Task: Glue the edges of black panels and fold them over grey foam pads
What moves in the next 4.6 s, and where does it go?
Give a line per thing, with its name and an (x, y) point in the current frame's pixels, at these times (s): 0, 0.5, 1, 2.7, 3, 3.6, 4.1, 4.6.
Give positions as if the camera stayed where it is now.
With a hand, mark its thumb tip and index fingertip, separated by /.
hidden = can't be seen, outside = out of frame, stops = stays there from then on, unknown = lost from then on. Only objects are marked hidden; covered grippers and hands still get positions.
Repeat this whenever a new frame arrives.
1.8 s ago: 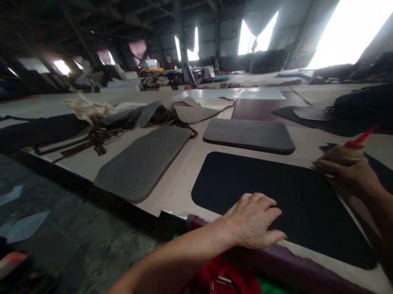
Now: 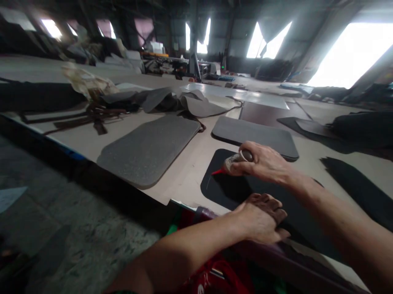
glue bottle with red nozzle: (236, 163) (236, 143) (235, 160) (374, 187) outside outside (314, 218) (254, 180)
left hand: (293, 235)/(285, 217) (293, 234)/(283, 216) (295, 235)/(284, 216) (283, 228)/(288, 214) (285, 228)/(288, 214) (285, 228)/(286, 214) (223, 169)/(229, 167) (202, 172)/(210, 171)
right hand: (236, 163)/(241, 157) (235, 144)/(243, 139) (235, 157)/(239, 153) (372, 187)/(389, 186) outside outside (319, 223)/(320, 210) (256, 183)/(261, 174)

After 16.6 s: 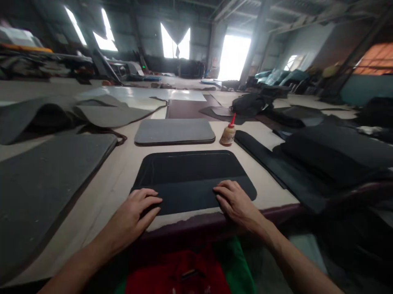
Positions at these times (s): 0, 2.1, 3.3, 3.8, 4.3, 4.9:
glue bottle with red nozzle: (228, 135) (228, 135) hidden (186, 172) (154, 190) (142, 185)
left hand: (158, 208)/(162, 202) (120, 202)/(125, 199) (120, 200)/(129, 195) (139, 210)/(130, 190) stops
right hand: (219, 195)/(212, 192) (249, 198)/(247, 193) unknown

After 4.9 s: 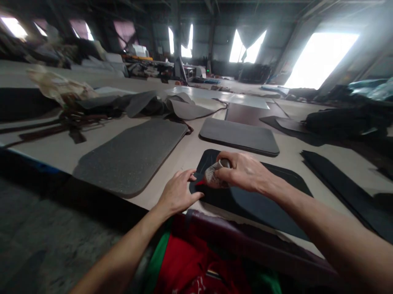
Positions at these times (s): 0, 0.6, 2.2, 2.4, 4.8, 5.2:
glue bottle with red nozzle: (217, 173) (258, 181) outside outside (296, 155) (296, 155)
large grey foam pad: (133, 154) (133, 154) (133, 154) (133, 154) (131, 149) (137, 167)
left hand: (199, 194)/(196, 171) (200, 192)/(197, 171) (199, 186)/(194, 171) (198, 185)/(194, 171) (108, 181)/(111, 178) (83, 230)/(93, 224)
right hand: (220, 171)/(221, 168) (258, 174)/(258, 175) outside outside (221, 176)/(218, 177) (193, 135)/(191, 141)

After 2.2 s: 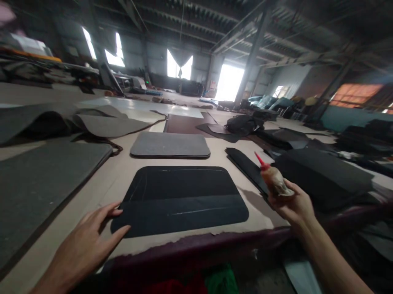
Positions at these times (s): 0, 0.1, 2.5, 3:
glue bottle with red nozzle: (274, 181) (263, 168) (203, 161) (203, 161)
large grey foam pad: (40, 192) (40, 192) outside outside
left hand: (126, 222)/(120, 204) (125, 221)/(120, 204) outside unknown
right hand: (281, 180)/(275, 181) (266, 172)/(266, 171) (135, 205)/(143, 203) (113, 159)/(111, 167)

